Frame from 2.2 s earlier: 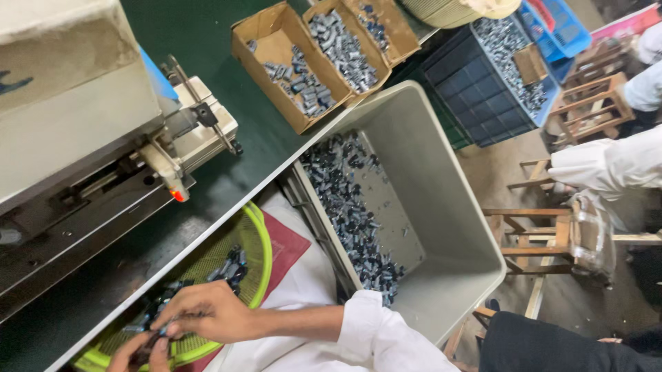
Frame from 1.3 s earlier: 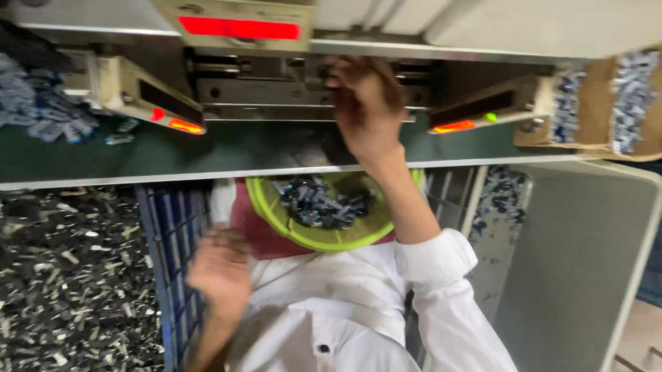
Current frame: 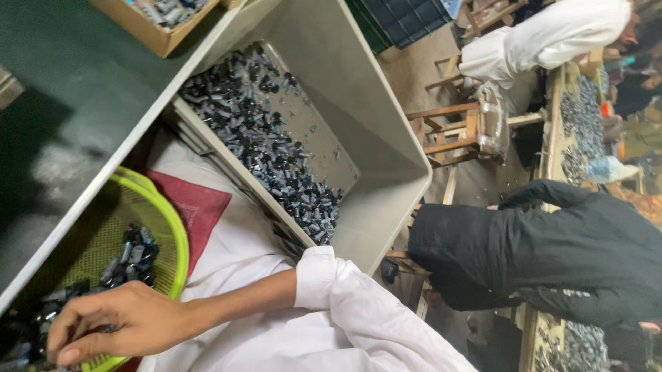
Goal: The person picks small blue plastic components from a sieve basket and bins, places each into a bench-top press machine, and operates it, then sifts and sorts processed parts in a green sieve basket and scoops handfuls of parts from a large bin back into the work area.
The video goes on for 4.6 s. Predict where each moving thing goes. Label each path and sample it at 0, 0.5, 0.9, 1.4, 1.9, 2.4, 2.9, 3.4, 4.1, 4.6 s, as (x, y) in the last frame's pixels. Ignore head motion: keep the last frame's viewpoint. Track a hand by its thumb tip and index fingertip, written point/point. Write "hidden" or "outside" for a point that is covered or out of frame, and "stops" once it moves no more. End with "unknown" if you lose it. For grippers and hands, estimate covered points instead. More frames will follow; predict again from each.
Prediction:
small blue-grey plastic component: hidden (129, 303) outside outside hidden hidden hidden hidden hidden hidden
small blue-grey plastic component: hidden hidden hidden hidden (120, 309) (107, 323) outside outside outside hidden
left hand: (103, 333)/(84, 308) (131, 341)/(115, 338) (99, 354)/(83, 358) outside/(107, 361) (122, 324)/(105, 324) (90, 368)/(74, 368) outside (105, 297)/(93, 295) (128, 304)/(88, 300) (129, 307)/(127, 302)
right hand: (73, 356)/(76, 349) (148, 284)/(155, 272) outside outside (153, 282)/(145, 276) (127, 294)/(135, 271) outside (52, 287)/(31, 308) (142, 251)/(124, 257) (151, 271)/(144, 268)

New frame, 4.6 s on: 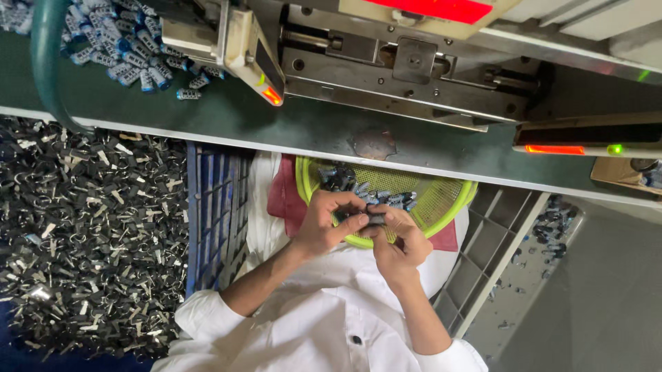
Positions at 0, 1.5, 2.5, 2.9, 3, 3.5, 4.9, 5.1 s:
small blue-grey plastic component: (376, 218) (421, 61) hidden hidden hidden hidden hidden hidden
small blue-grey plastic component: hidden hidden (406, 210) (407, 199) (396, 205) (427, 55) hidden hidden
small blue-grey plastic component: hidden hidden hidden hidden hidden hidden (446, 146) (429, 54)
left hand: (368, 222)/(366, 218) (331, 216)/(335, 222) (318, 238)/(321, 218) (363, 200)/(357, 188) (359, 196)/(356, 189) (362, 225)/(369, 205) (333, 202)/(336, 202) (326, 207)/(331, 223)
right hand: (382, 220)/(392, 218) (431, 130)/(426, 120) (398, 212)/(417, 202) (406, 198)/(426, 197) (392, 200)/(413, 200) (434, 53)/(440, 49) (437, 141)/(472, 142) (446, 61)/(441, 54)

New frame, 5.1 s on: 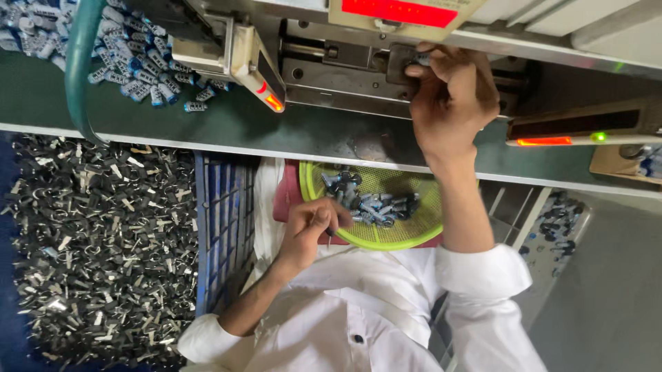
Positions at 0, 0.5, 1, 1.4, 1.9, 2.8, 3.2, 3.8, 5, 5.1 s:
small blue-grey plastic component: hidden hidden (382, 210) (403, 194) (409, 61) hidden hidden hidden hidden hidden
small blue-grey plastic component: hidden hidden hidden hidden hidden (370, 210) (375, 210) (408, 63) hidden hidden
small blue-grey plastic component: hidden hidden hidden hidden hidden hidden hidden hidden (395, 209) (425, 179)
left hand: (330, 210)/(336, 226) (349, 216)/(352, 223) (360, 222)/(364, 214) (320, 244)/(317, 234) (364, 188)/(355, 184) (357, 214)/(356, 203) (345, 236)/(356, 231) (324, 232)/(339, 233) (229, 236)/(256, 219) (251, 208)/(287, 201)
right hand: (439, 64)/(433, 57) (384, 200)/(383, 192) (386, 213)/(398, 208) (400, 188)/(422, 179) (430, 55)/(422, 52) (380, 215)/(388, 209) (372, 212)/(384, 204) (422, 54)/(416, 52) (393, 199)/(412, 197) (416, 171)/(442, 170)

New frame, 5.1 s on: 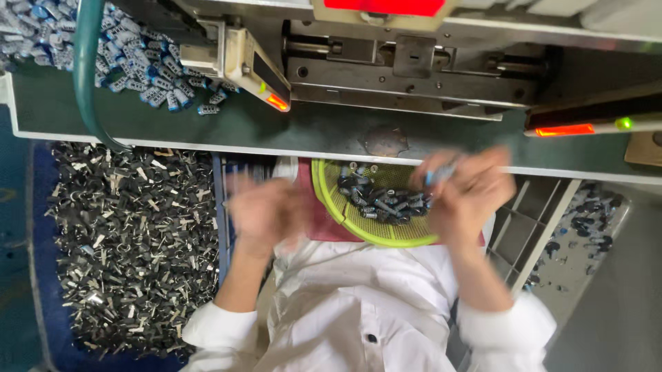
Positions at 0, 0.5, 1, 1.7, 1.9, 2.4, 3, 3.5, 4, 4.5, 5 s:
small blue-grey plastic component: (440, 174) (406, 55) hidden hidden hidden hidden hidden hidden hidden hidden hidden
small blue-grey plastic component: hidden hidden hidden hidden hidden hidden hidden hidden hidden (381, 215) (413, 209)
left hand: (264, 206)/(299, 199) (370, 200)/(379, 193) (333, 198)/(340, 184) (338, 186)/(342, 171) (341, 189)/(345, 174) (343, 188)/(347, 173) (354, 199)/(355, 185) (351, 198)/(351, 182) (360, 199)/(365, 187) (377, 219)/(375, 211) (394, 227)/(390, 223)
right hand: (430, 166)/(457, 164) (423, 63)/(415, 54) (404, 239)/(408, 226) outside outside outside outside outside unknown

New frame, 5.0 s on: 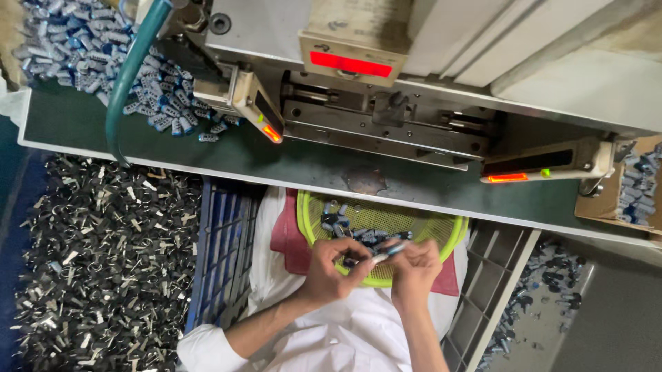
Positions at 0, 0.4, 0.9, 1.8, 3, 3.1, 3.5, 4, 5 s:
small blue-grey plastic component: (391, 249) (405, 222) (404, 110) hidden hidden hidden hidden hidden hidden
small blue-grey plastic component: hidden hidden hidden (368, 239) (383, 96) (402, 93) (394, 109) stops
small blue-grey plastic component: hidden hidden hidden hidden hidden hidden hidden (354, 139) (345, 199)
left hand: (371, 264)/(368, 260) (337, 238)/(342, 244) (327, 238)/(329, 246) (354, 249)/(355, 241) outside outside (374, 13)/outside (347, 135)/(352, 132) (333, 183)/(329, 175)
right hand: (394, 248)/(409, 247) (406, 225)/(423, 219) (415, 108)/(411, 105) (379, 241)/(392, 236) (387, 120)/(381, 101) (395, 138)/(379, 109) (320, 244)/(320, 234) (342, 273)/(340, 267) (338, 275)/(334, 265)

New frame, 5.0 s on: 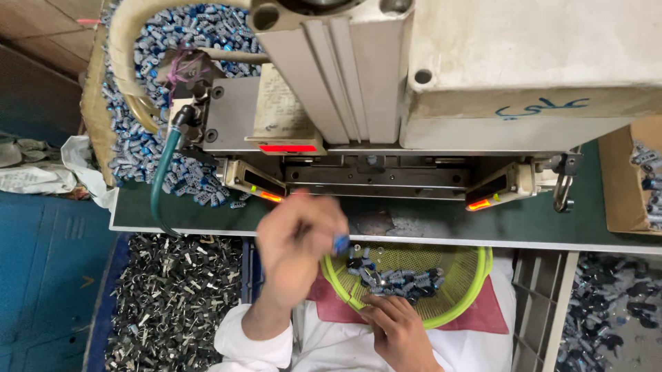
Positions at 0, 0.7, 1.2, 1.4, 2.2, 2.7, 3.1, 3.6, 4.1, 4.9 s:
small blue-grey plastic component: (340, 243) (347, 228) (351, 217) hidden hidden hidden hidden hidden hidden hidden
small blue-grey plastic component: hidden hidden hidden hidden hidden (404, 305) (420, 265) (392, 156) (403, 157) hidden
small blue-grey plastic component: hidden hidden hidden hidden hidden hidden hidden hidden (379, 288) (444, 213)
left hand: (323, 231)/(328, 224) (346, 198)/(338, 202) (343, 214)/(337, 216) (335, 219)/(321, 206) (386, 294)/(381, 272) (372, 305)/(379, 297) (365, 296)/(361, 286) (359, 294)/(352, 285) (368, 290)/(359, 277) (329, 297)/(334, 289)
right hand: (373, 320)/(366, 310) (381, 325)/(370, 312) (391, 324)/(387, 319) (403, 312)/(399, 306) (407, 293)/(395, 280) (406, 305)/(418, 295) (419, 262)/(431, 251) (403, 157)/(393, 160) (394, 291)/(389, 277) (439, 211)/(457, 210)

